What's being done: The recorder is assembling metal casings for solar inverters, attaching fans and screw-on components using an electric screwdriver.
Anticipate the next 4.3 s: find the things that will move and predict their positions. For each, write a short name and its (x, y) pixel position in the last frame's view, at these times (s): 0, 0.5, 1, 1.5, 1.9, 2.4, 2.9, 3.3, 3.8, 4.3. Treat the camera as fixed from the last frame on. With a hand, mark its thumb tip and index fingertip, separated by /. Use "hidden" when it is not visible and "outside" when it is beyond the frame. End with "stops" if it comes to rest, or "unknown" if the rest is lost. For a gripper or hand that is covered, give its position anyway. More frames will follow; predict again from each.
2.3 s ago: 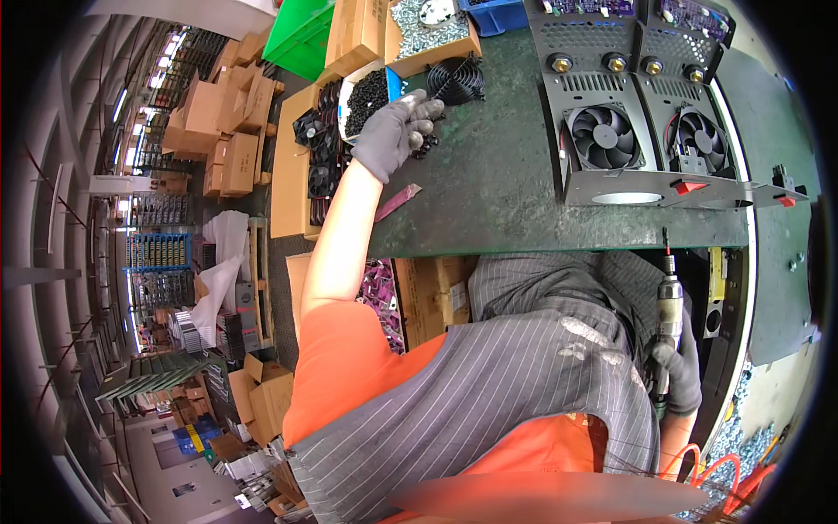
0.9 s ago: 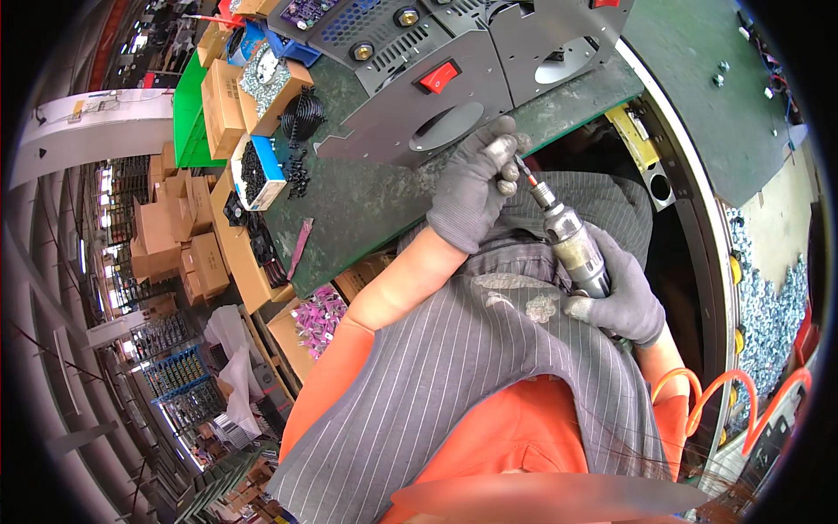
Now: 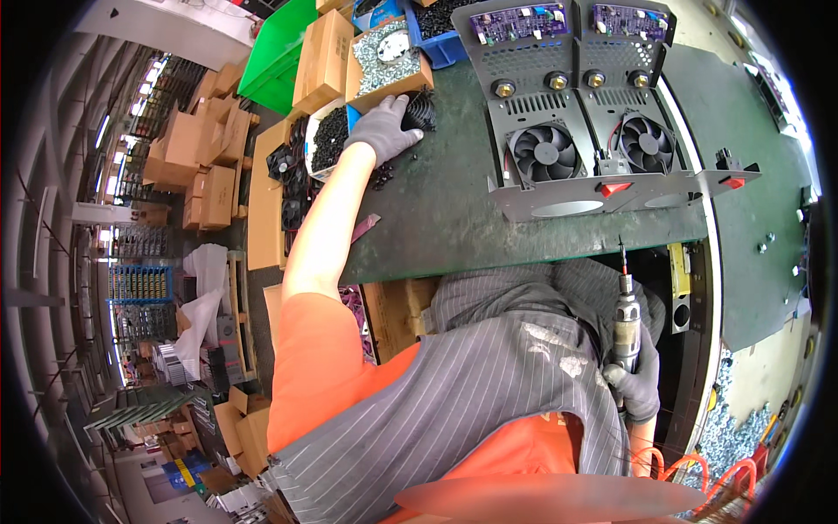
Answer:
powered screwdriver with orange hose: (626, 330) (619, 329) (628, 338) (641, 343) (670, 329) (715, 304) (712, 303) (712, 307) (714, 312) (721, 331)
black square cooling fan: (646, 141) (646, 141) (646, 141) (646, 141) (646, 141) (646, 141) (646, 141) (649, 154) (647, 163) (686, 198)
round black wire fan guard: hidden (414, 109) (526, 279) (608, 253) (649, 234) (679, 213) (685, 203) (684, 208) (680, 200) (681, 214)
left hand: (418, 129)/(403, 90) (408, 102)/(409, 83) (508, 265)/(528, 258) (593, 251)/(608, 231) (628, 251)/(648, 227) (652, 232)/(671, 206) (669, 161)/(646, 158) (632, 142)/(610, 138) (637, 135)/(625, 125) (683, 180)/(692, 173)
right hand: (611, 371)/(623, 321) (605, 372)/(620, 317) (614, 383)/(627, 324) (623, 393)/(644, 328) (656, 378)/(669, 313) (704, 351)/(707, 298) (703, 344)/(701, 293) (702, 348)/(703, 300) (701, 350)/(704, 310) (712, 363)/(710, 317)

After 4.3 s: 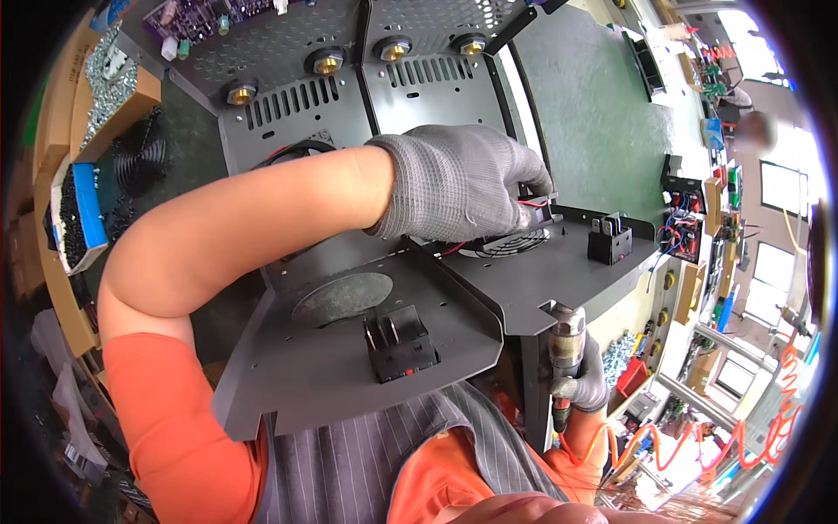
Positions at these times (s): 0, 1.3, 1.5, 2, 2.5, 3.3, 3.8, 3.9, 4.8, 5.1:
powered screwdriver with orange hose: (566, 343) (560, 336) (555, 335) (484, 306) (471, 311) (469, 308) (447, 360) (420, 385) (441, 391) (456, 365)
black square cooling fan: (521, 214) (525, 234) (485, 224) (484, 174) (485, 209) (494, 214) stops
round black wire fan guard: (513, 242) hidden hidden (504, 223) stops
left hand: (524, 219)/(535, 189) (524, 237)/(551, 207) (500, 169)/(516, 160) (446, 189)/(455, 173) (411, 223)/(429, 186) (151, 221)/(150, 202) (273, 312)/(266, 298) (313, 335)/(308, 322) (365, 325)/(380, 321) (438, 353)/(502, 352)
right hand: (559, 393)/(550, 314) (547, 388)/(546, 314) (543, 386)/(542, 316) (470, 346)/(476, 285) (461, 357)/(463, 290) (457, 344)/(462, 295) (447, 406)/(438, 337) (432, 433)/(415, 366) (446, 436)/(434, 377) (451, 411)/(450, 351)

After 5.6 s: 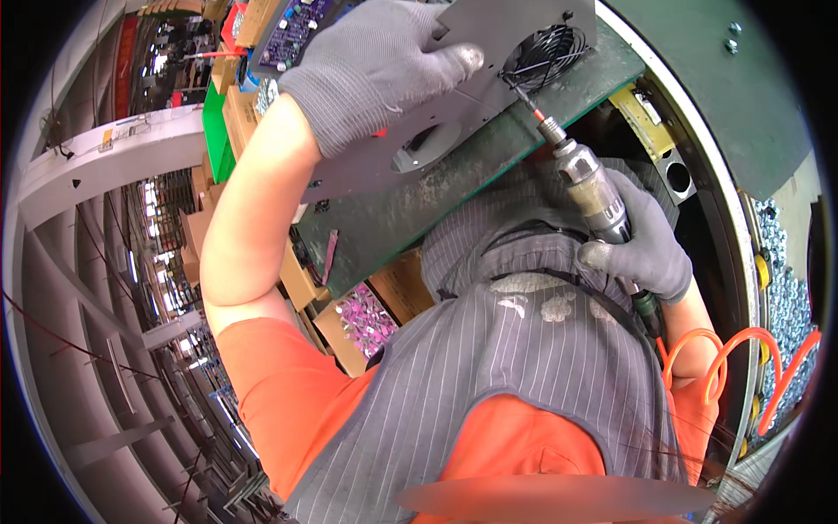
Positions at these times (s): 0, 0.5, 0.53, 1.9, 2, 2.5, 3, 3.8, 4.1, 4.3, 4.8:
powered screwdriver with orange hose: (593, 196) (594, 189) (596, 187) (596, 212) (596, 210) (596, 211) (593, 218) (571, 259) (570, 260) (573, 259) (604, 212)
gray metal inverter casing: (504, 39) (508, 73) (510, 75) (495, 28) stops
left hand: (476, 58)/(462, 33) (489, 37)/(466, 38) (484, 36)/(457, 40) (312, 176)/(308, 164) (322, 194)/(316, 184) (335, 166)/(326, 162) (342, 188)/(343, 183) (466, 173)/(476, 156) (464, 168)/(483, 168) (472, 164)/(487, 160) (510, 236)/(501, 157)
right hand: (589, 260)/(586, 181) (590, 252)/(580, 166) (590, 251)/(580, 164) (591, 251)/(592, 198) (589, 250)/(590, 199) (588, 252)/(595, 208) (585, 254)/(592, 209) (569, 326)/(565, 247) (576, 328)/(562, 250) (580, 324)/(566, 250) (596, 258)/(597, 201)

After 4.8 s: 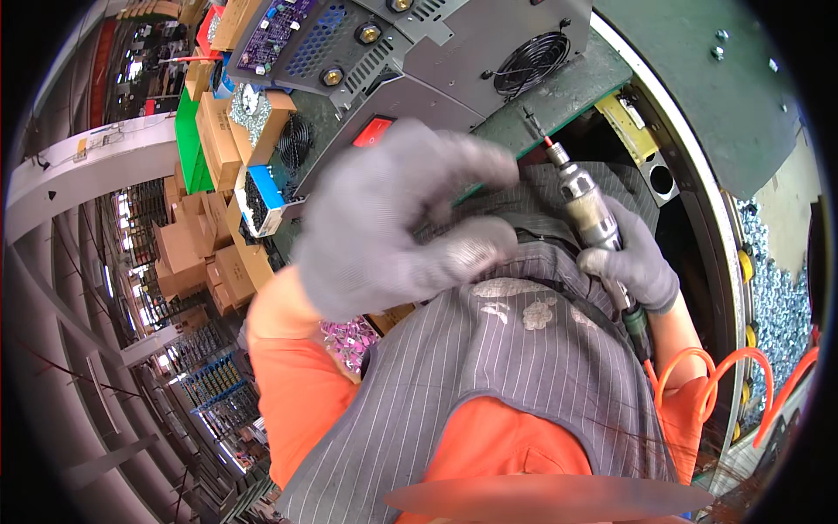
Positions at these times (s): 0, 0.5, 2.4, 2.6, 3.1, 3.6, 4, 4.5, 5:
powered screwdriver with orange hose: (591, 216) (573, 197) (587, 252) (606, 228) (626, 165) (632, 152) (599, 196) (613, 193) (612, 196)
gray metal inverter casing: (478, 39) (492, 34) (473, 34) (473, 34) (492, 28) (496, 34) (494, 17) stops
gray metal inverter casing: (360, 98) (360, 98) (360, 98) (360, 98) (360, 98) (360, 98) (360, 98) (381, 99) (389, 101)
left hand: (509, 252)/(495, 167) (497, 31)/(449, 56) (514, 145)/(524, 161) (530, 238)/(519, 191) (484, 37)/(473, 18) (523, 42)/(491, 24) (337, 152)/(326, 124) (425, 181)/(415, 166) (310, 186)/(301, 188)
right hand: (585, 263)/(582, 205) (567, 237)/(564, 192) (587, 314)/(583, 247) (601, 286)/(602, 220) (621, 213)/(622, 152) (624, 196)/(622, 142) (590, 241)/(602, 185) (598, 228)/(607, 183) (600, 233)/(610, 183)

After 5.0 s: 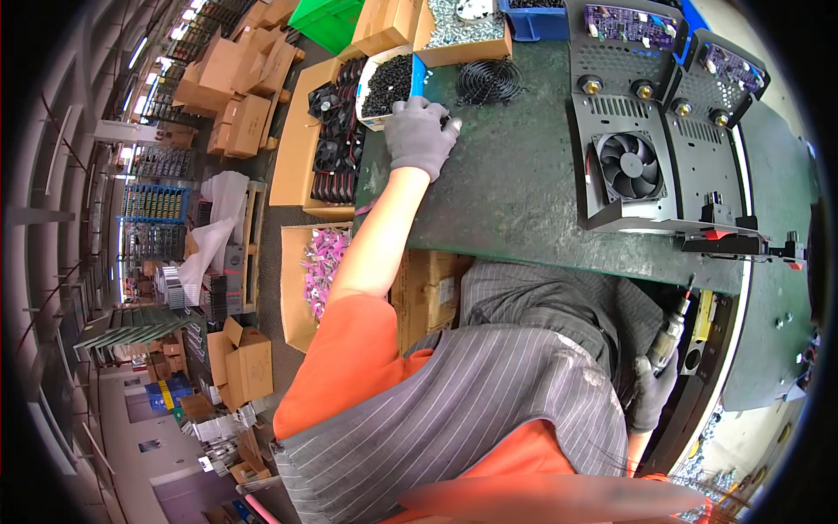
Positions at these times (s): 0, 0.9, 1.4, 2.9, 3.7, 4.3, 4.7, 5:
powered screwdriver with orange hose: (665, 343) (592, 319) (591, 318) (613, 356) (656, 364) (676, 350) (675, 354) (677, 344)
round black wire fan guard: hidden hidden hidden (517, 206) (623, 246) (643, 250) (658, 250) (664, 241)
left hand: (460, 121)/(446, 114) (551, 207)/(561, 208) (554, 204)/(562, 210) (496, 189)/(510, 177) (605, 268)/(625, 249) (593, 255)/(612, 240) (602, 143)/(595, 125) (614, 139)/(601, 123)
right hand: (644, 361)/(667, 333) (568, 374)/(589, 305) (568, 372)/(590, 300) (586, 410)/(612, 341) (629, 413)/(650, 349) (652, 395)/(671, 335) (652, 397)/(667, 346) (656, 388)/(668, 337)

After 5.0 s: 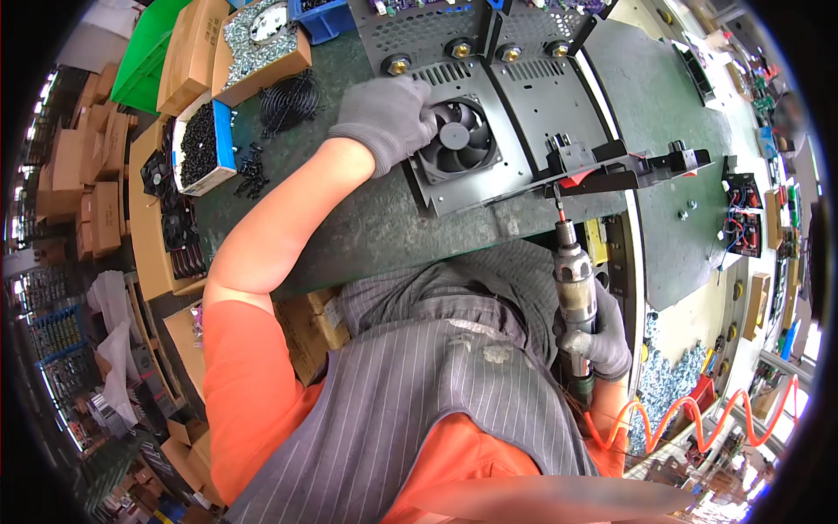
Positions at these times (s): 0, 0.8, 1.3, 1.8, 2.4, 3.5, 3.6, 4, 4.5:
powered screwdriver with orange hose: (575, 291) (594, 324) (597, 326) (576, 310) (507, 288) (518, 295) (517, 296) (480, 318) (493, 326)
black square cooling fan: (454, 138) (529, 200) (535, 203) (510, 187) (479, 164) (491, 184) (491, 184) (491, 184) hidden
round black wire fan guard: (521, 196) hidden hidden hidden (507, 198) (499, 201) stops
left hand: (433, 113)/(416, 102) (524, 184)/(535, 162) (521, 184)/(541, 160) (498, 194)/(520, 169) (479, 172)/(489, 148) (268, 149)/(260, 141) (267, 150)/(260, 148) (378, 214)/(396, 218) (428, 223)/(437, 228)
right hand: (568, 345)/(563, 283) (586, 362)/(584, 310) (591, 365)/(585, 313) (565, 361)/(564, 299) (498, 332)/(500, 277) (511, 332)/(512, 289) (507, 333)/(508, 290) (479, 377)/(468, 311) (486, 380)/(486, 317)

